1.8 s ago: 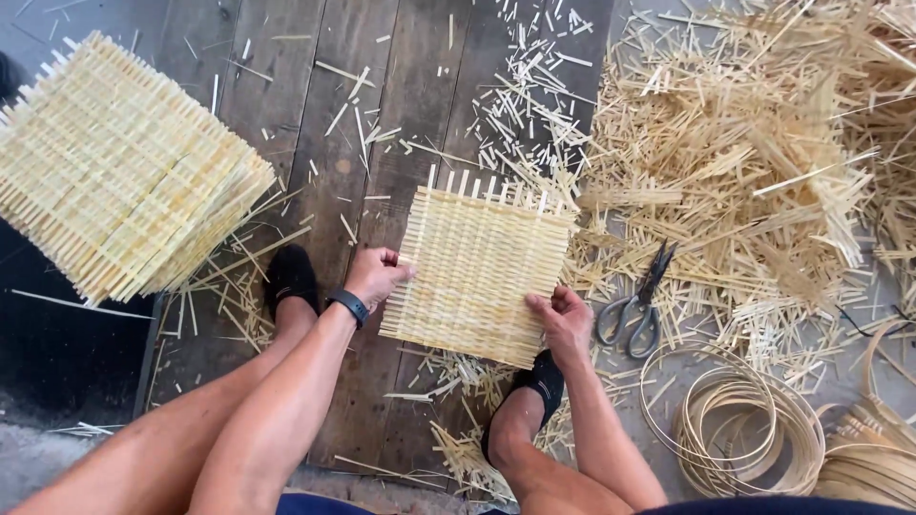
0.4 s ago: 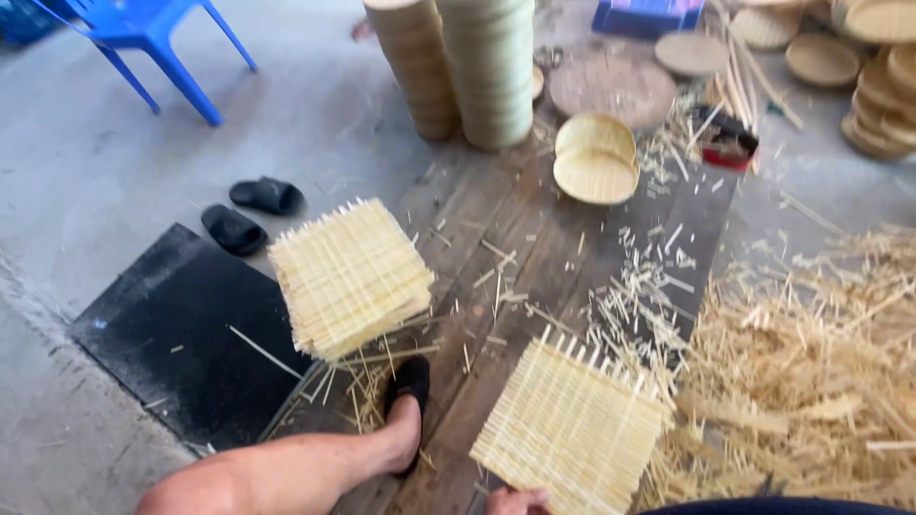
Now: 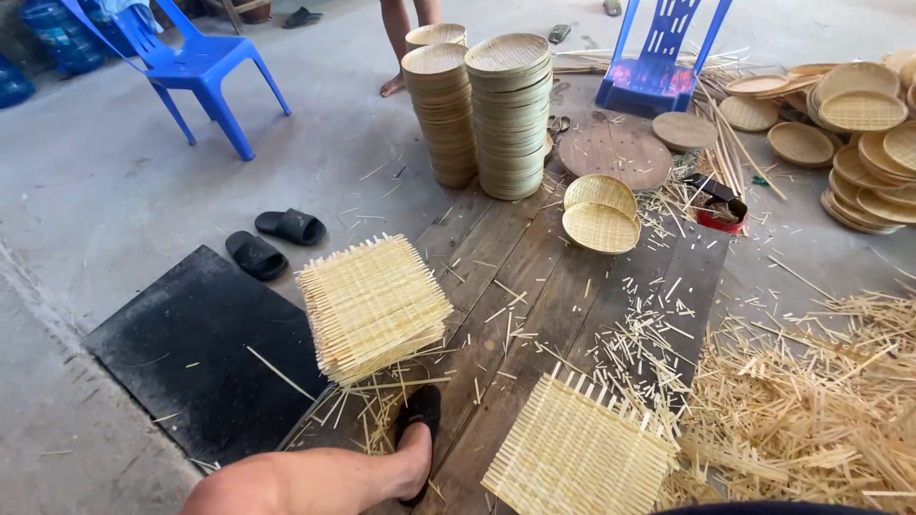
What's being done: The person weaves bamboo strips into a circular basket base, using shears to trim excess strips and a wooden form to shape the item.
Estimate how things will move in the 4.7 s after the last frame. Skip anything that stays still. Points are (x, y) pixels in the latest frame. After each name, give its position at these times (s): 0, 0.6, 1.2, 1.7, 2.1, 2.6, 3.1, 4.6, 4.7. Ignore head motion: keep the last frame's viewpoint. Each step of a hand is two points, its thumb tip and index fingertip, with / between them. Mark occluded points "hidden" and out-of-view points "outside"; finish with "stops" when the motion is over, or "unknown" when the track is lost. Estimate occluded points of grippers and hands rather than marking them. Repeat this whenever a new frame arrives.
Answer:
thin bamboo hoop: hidden (732, 489) (642, 449) (602, 454) (603, 469) (605, 485) (613, 481) (571, 500) (576, 502)
left hand: (529, 465)/(531, 457) (617, 430)/(632, 427) (547, 390)/(559, 398) (535, 374)/(537, 389) (542, 378)/(531, 401) (569, 398)/(564, 426) (547, 398)/(545, 422) (523, 463)/(518, 454) (525, 462)/(520, 454)

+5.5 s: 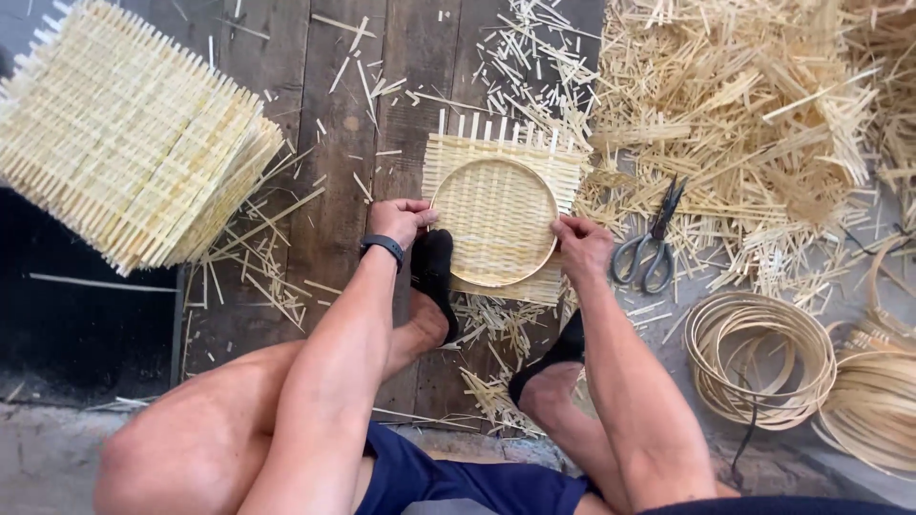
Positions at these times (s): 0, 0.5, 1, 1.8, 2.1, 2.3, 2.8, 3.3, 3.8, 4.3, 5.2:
woven bamboo mat: (498, 215) (498, 215) (510, 199) (494, 221) (534, 192) (502, 242) (508, 221) (513, 230) stops
thin bamboo hoop: (494, 222) (493, 227) (502, 217) (491, 227) (527, 200) (496, 242) (497, 225) (506, 234) stops
metal shears: (651, 240) (651, 240) (651, 240) (651, 240) (651, 240) (651, 240) (652, 256) (594, 246) (577, 232) stops
round wooden form with handle: hidden hidden hidden hidden (508, 171) (497, 236) (498, 223) (508, 235) stops
left hand: (435, 212)/(429, 206) (433, 217)/(426, 207) (494, 161)/(493, 156) (502, 185)/(489, 171) (514, 226)/(523, 205) (486, 284)/(506, 269) (526, 243)/(481, 190) (531, 278)/(517, 201) (518, 276)/(525, 208) (502, 276)/(535, 218) (516, 280)/(534, 231)
right hand: (553, 223)/(558, 217) (546, 223)/(557, 214) (456, 266)/(457, 227) (591, 151)/(575, 156) (723, 260)/(725, 263) (645, 289)/(650, 286) (620, 289)/(635, 284) (591, 270)/(613, 254) (582, 254)/(604, 245) (585, 253)/(602, 249) (588, 246)/(604, 246)

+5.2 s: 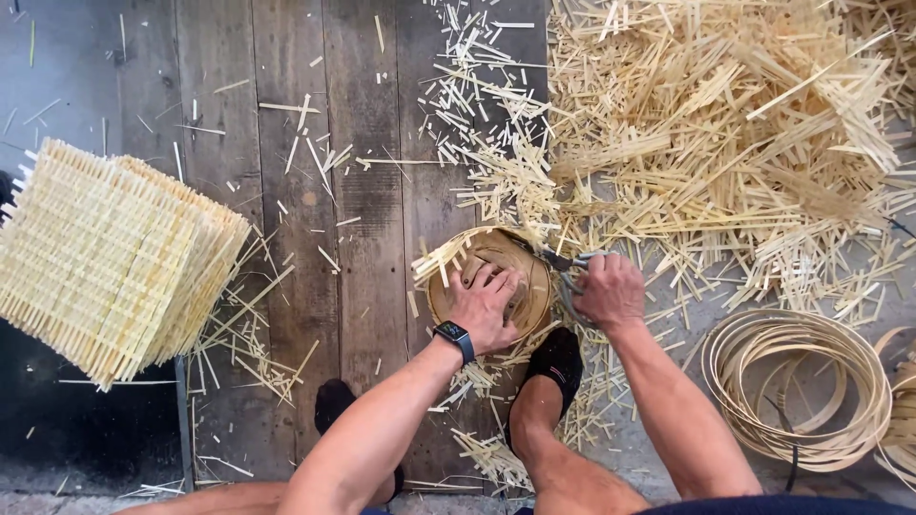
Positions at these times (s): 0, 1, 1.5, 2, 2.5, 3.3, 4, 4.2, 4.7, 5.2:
woven bamboo mat: (490, 286) (488, 291) (490, 289) (489, 294) (483, 290) (485, 300) (482, 307) (482, 306) (466, 292) (465, 298)
thin bamboo hoop: (490, 286) (488, 291) (490, 289) (489, 294) (483, 290) (485, 300) (482, 307) (482, 306) (466, 292) (465, 298)
metal shears: (561, 265) (576, 278) (577, 272) (582, 284) (572, 270) (571, 277) (552, 274) (607, 248) (642, 383) (649, 232)
round wooden form with handle: (491, 285) (490, 288) (493, 288) (493, 291) (484, 290) (486, 297) (484, 305) (483, 305) (468, 293) (468, 298)
left hand: (503, 326)/(518, 272) (524, 305)/(459, 249) (516, 328)/(488, 244) (491, 344)/(519, 267) (515, 313)/(504, 260) (499, 341)/(519, 315) (497, 345)/(498, 346) (498, 349)/(499, 344) (507, 307)/(501, 294) (504, 320)/(502, 292)
right hand: (586, 275)/(603, 273) (597, 288)/(612, 283) (600, 282)/(614, 275) (593, 286)/(616, 279) (583, 281)/(605, 267) (582, 288)/(599, 269) (576, 281)/(591, 269) (608, 258)/(624, 261) (657, 394)/(659, 382) (631, 249)/(636, 248)

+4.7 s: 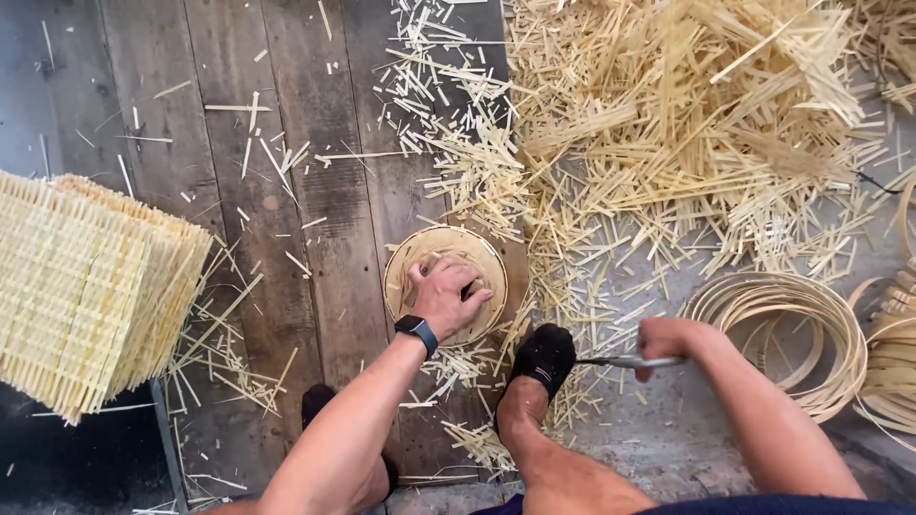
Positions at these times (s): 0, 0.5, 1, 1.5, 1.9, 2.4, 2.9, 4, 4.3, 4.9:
woven bamboo mat: (445, 285) (447, 294) (461, 301) (480, 295) (479, 291) (475, 301) (464, 284) (418, 308) (385, 187) outside
thin bamboo hoop: (445, 285) (447, 294) (461, 301) (480, 295) (479, 291) (475, 301) (464, 284) (418, 308) (385, 187) outside
metal shears: (627, 362) (626, 209) (600, 223) (600, 234) stops
round wooden form with handle: (448, 285) (448, 290) (457, 298) (475, 300) (478, 297) (475, 291) (465, 280) (531, 279) (560, 283) (486, 303)
left hand: (489, 297)/(482, 284) (486, 309)/(482, 282) (450, 247)/(444, 226) (494, 236)/(478, 232) (428, 256)/(423, 250) (422, 278)/(422, 275) (440, 319)/(438, 312) (376, 266)/(382, 272) (330, 159)/(335, 153) (457, 282)/(471, 288)
right hand: (643, 370)/(644, 357) (610, 227)/(616, 225) (594, 243)/(610, 240) (523, 288)/(529, 288) (534, 302)/(543, 302) (532, 302)/(533, 301) (512, 306)/(511, 308) (539, 311)/(573, 249) (569, 303)/(604, 259) (536, 301)/(514, 270)

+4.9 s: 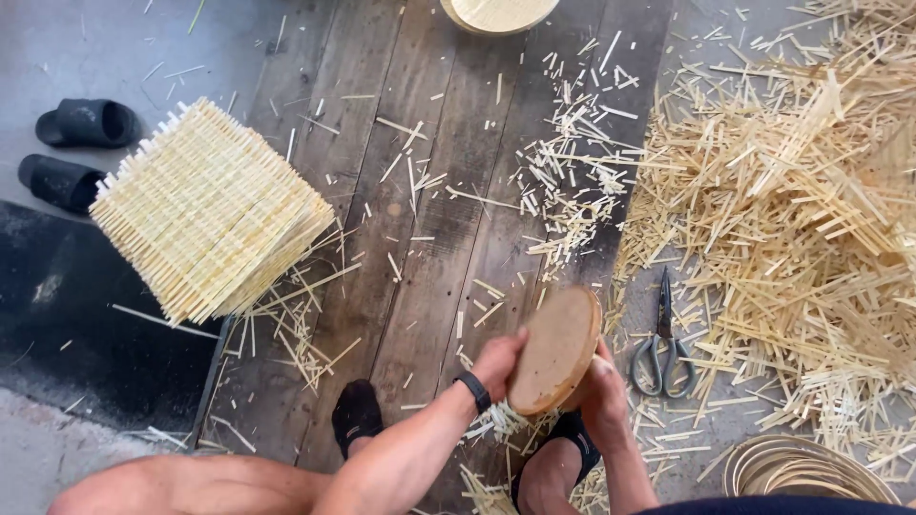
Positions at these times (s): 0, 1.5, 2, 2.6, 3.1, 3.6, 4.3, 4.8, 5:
woven bamboo mat: (203, 209) (526, 319) (535, 317) (543, 303) (543, 300) (550, 306) stops
thin bamboo hoop: hidden hidden hidden hidden hidden hidden (614, 370) (569, 364) (564, 333)
left hand: (523, 325)/(531, 335) (521, 391)/(528, 387) (474, 303)/(467, 295) (503, 363)/(549, 318) (511, 363)/(551, 323) (524, 362)/(562, 319) (543, 253)/(552, 283) (507, 265)/(485, 295) (491, 252)/(481, 285)
right hand: (604, 365)/(588, 333) (621, 348)/(596, 337) (578, 345)/(586, 341) (583, 330)/(598, 330) (618, 343)/(621, 341) outside (760, 441)/(764, 414) (690, 305)/(708, 360) (696, 310)/(686, 358)

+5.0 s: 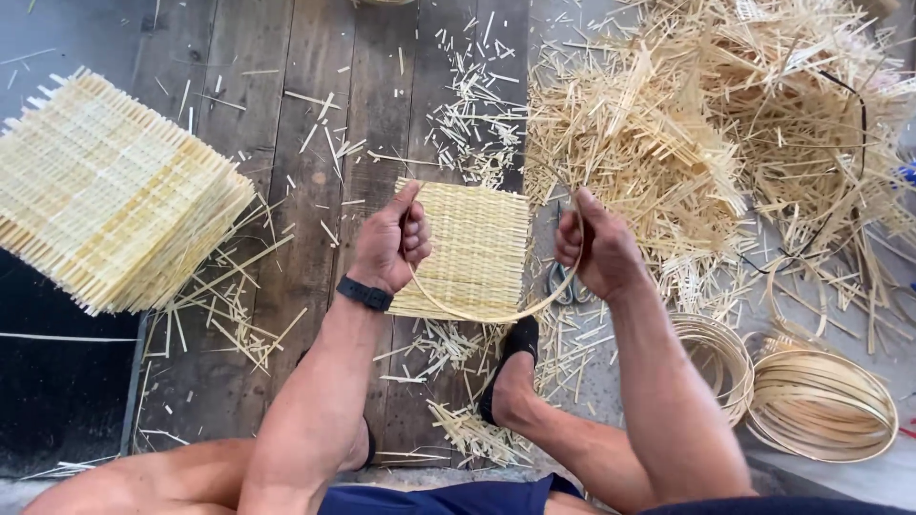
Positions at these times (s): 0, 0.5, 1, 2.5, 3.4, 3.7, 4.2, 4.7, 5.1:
woven bamboo mat: (461, 252) (461, 252) (461, 252) (461, 252) (474, 235) (463, 246) (460, 253) (459, 284) (452, 282)
thin bamboo hoop: (494, 240) (484, 229) (463, 260) (462, 255) (467, 255) (462, 258) (457, 262) (452, 287) (445, 287)
left hand: (417, 190)/(414, 220) (404, 192)/(414, 215) (408, 251)/(405, 240) (408, 254)/(401, 247) (461, 205)/(461, 206) (461, 209)/(458, 211) (457, 209)/(445, 212) (436, 325)/(451, 311) (480, 298)/(435, 255)
right hand: (581, 193)/(581, 230) (562, 216)/(546, 224) (517, 256)/(521, 251) (516, 257)/(521, 254) (425, 306)/(429, 260) (470, 234)/(473, 213) (504, 198)/(494, 201) (603, 317)/(605, 318) (555, 314)/(573, 294)

